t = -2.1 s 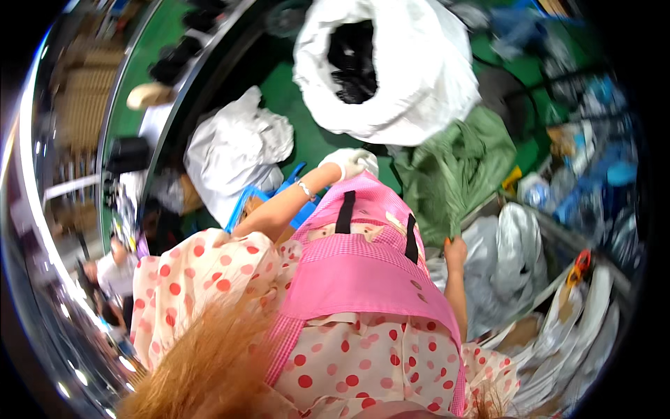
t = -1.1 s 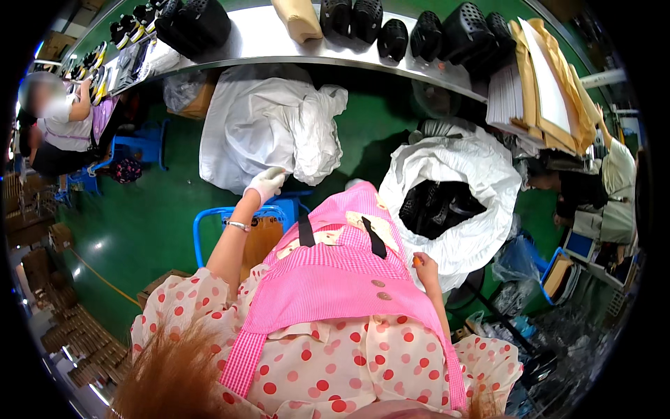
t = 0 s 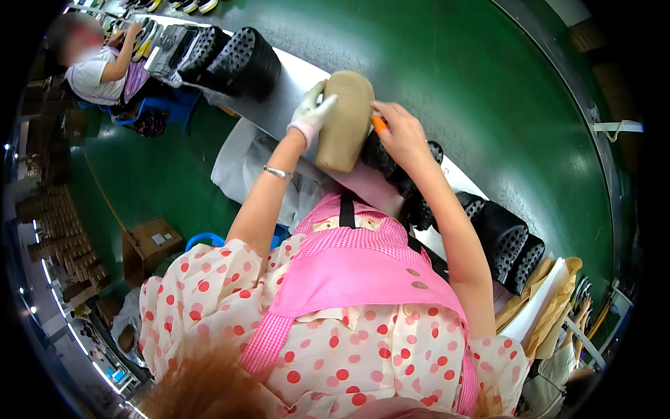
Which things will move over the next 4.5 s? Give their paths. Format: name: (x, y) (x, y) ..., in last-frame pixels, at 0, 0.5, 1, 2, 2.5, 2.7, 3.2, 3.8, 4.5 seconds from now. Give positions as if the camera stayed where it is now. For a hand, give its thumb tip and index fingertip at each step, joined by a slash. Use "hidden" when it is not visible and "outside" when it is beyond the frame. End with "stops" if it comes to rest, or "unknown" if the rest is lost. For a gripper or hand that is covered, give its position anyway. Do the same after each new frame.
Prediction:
beige molded shoe insert: (344, 120) (336, 136) (323, 118) (515, 258) (526, 245) hidden hidden hidden hidden
white tissue paper sheet: (537, 304) (537, 304) (537, 304) (521, 309) (539, 322) (546, 278) (509, 213) (493, 227) (501, 225)
left hand: (333, 97)/(324, 80) (335, 64)/(348, 82) (344, 83)/(357, 74) (549, 264)/(553, 259) (560, 252)/(559, 244) (551, 226)/(551, 224) (526, 199)/(530, 201) (519, 202)/(523, 202) (512, 208)/(526, 197)
right hand: (376, 121)/(376, 106) (344, 104)/(348, 84) (350, 84)/(350, 67) (534, 299)/(539, 300) (584, 326)/(586, 322) (584, 280)/(588, 274) (563, 225)/(589, 214) (567, 245)/(555, 219) (547, 240)/(539, 213)

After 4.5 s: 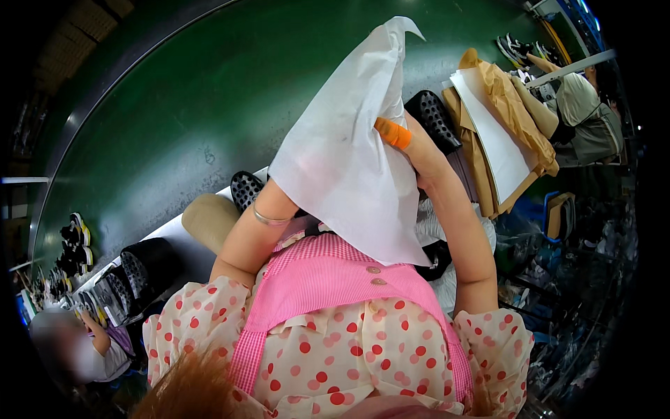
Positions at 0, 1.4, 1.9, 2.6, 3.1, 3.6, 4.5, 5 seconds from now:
white tissue paper sheet: (354, 152) (358, 93) (375, 92) (357, 103) (350, 101) (378, 118) (370, 132) (350, 118)
left hand: (337, 138)/(339, 111) (331, 41)/(337, 39) (342, 71)/(350, 63) (301, 38)/(316, 27) (298, 44)/(326, 35) (363, 91)/(361, 82) (331, 75)/(367, 72) (306, 63)/(356, 63)
right hand: (373, 122)/(365, 101) (343, 132)/(378, 83) (382, 126)/(381, 84) (408, 93)/(388, 84) (396, 103)/(382, 102) (417, 76)/(403, 63) (411, 113)/(372, 112) (425, 124)/(368, 126)

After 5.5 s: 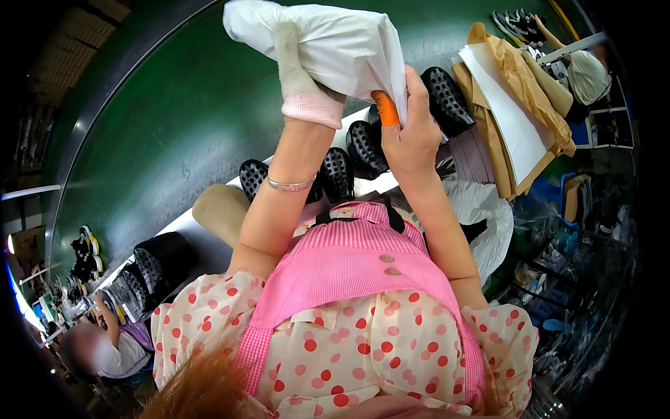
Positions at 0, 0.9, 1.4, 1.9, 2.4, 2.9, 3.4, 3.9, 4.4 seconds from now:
white tissue paper sheet: (330, 47) (315, 33) (338, 79) (342, 90) (376, 106) (346, 104) (331, 93) (283, 152) (198, 236)
left hand: (278, 26)/(311, 19) (256, 27)/(289, 6) (290, 70)/(329, 58) (290, 83)/(334, 65) (340, 49)/(339, 34) (273, 35)/(301, 45) (311, 82)/(334, 79) (240, 143)/(263, 122) (207, 236)/(190, 240)
right hand: (377, 95)/(403, 65) (386, 91)/(365, 79) (368, 143)/(361, 129) (404, 112)/(385, 109) (422, 115)/(417, 121) (403, 108)/(389, 114) (388, 96)/(368, 92) (355, 145)/(343, 121) (370, 149)/(355, 145)

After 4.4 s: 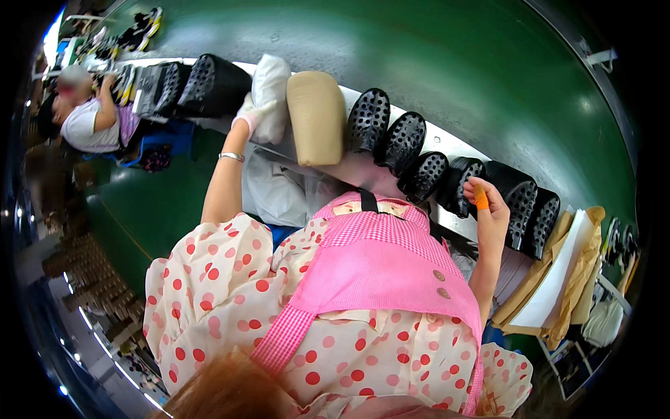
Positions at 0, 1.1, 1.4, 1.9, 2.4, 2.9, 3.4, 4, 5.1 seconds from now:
white tissue paper sheet: (270, 96) (295, 107) stops
beige molded shoe insert: (316, 117) (315, 137) (312, 137) (311, 133) (284, 128) (306, 126) (296, 128) (512, 191) (543, 221)
white tissue paper sheet: (554, 274) (554, 274) (554, 274) (554, 274) (554, 274) (554, 274) (554, 274) (554, 274) (566, 289)
left hand: (276, 104)/(255, 92) (299, 72)/(306, 81) (296, 73)/(303, 80) (306, 73)/(312, 80) (298, 70)/(309, 75) (295, 70)/(308, 73) (308, 66)/(321, 69) (445, 151)/(454, 143) (533, 207)/(532, 207)
right hand: (477, 194)/(472, 179) (307, 95)/(318, 83) (304, 96)/(316, 82) (302, 92)/(313, 80) (274, 102)/(285, 78) (294, 93)/(307, 73) (271, 101)/(280, 95) (548, 189)/(548, 176) (590, 259)/(591, 255)

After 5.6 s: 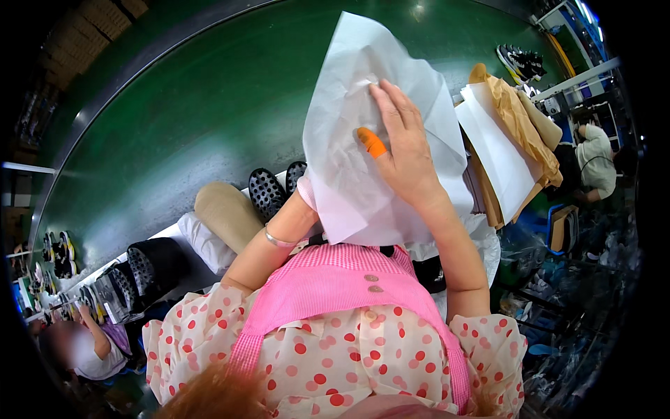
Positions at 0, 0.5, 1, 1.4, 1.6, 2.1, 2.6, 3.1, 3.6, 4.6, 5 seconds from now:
beige molded shoe insert: (387, 131) (356, 119) hidden hidden hidden hidden hidden hidden hidden hidden hidden
white tissue paper sheet: (372, 136) (351, 171) (362, 163) (360, 172) (362, 169) (377, 143) (347, 134) (359, 148) (341, 145) (327, 82) (342, 93)
right hand: (367, 131)/(382, 90) (356, 148)/(387, 102) (351, 163)/(386, 109) (358, 151)/(369, 116) (370, 144)/(386, 112) (366, 121)/(407, 97) (383, 114)/(378, 101) (392, 132)/(360, 129) (399, 140)/(360, 144) (357, 150)/(357, 134) (384, 150)/(362, 140)

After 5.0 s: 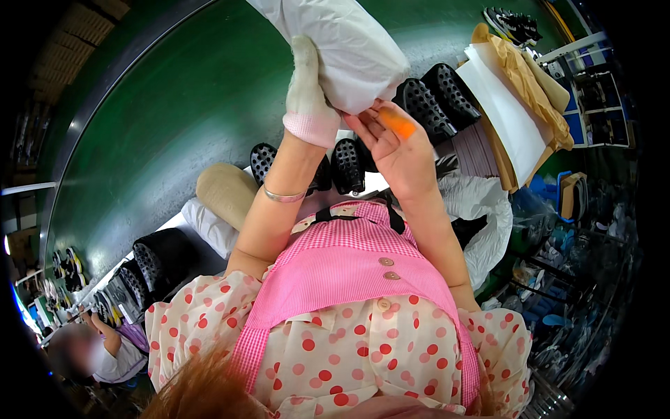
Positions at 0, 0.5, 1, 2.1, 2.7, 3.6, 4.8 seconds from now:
white tissue paper sheet: (340, 50) (351, 61) (397, 52) (381, 79) (308, 89) (209, 229) (214, 233)
beige molded shoe insert: (227, 194) (227, 194) (227, 194) (227, 194) (227, 194) (227, 194) (244, 219)
left hand: (296, 36)/(324, 27) (319, 61)/(349, 51) (380, 75)/(376, 33) (288, 26)/(312, 33) (288, 104)/(323, 77) (220, 230)/(219, 241) (206, 193)/(214, 193)
right hand: (392, 107)/(367, 99) (420, 94)/(386, 79) (461, 96)/(438, 77) (461, 92)/(431, 78) (381, 100)/(365, 79) (329, 184)/(316, 182) (228, 202)/(219, 186)

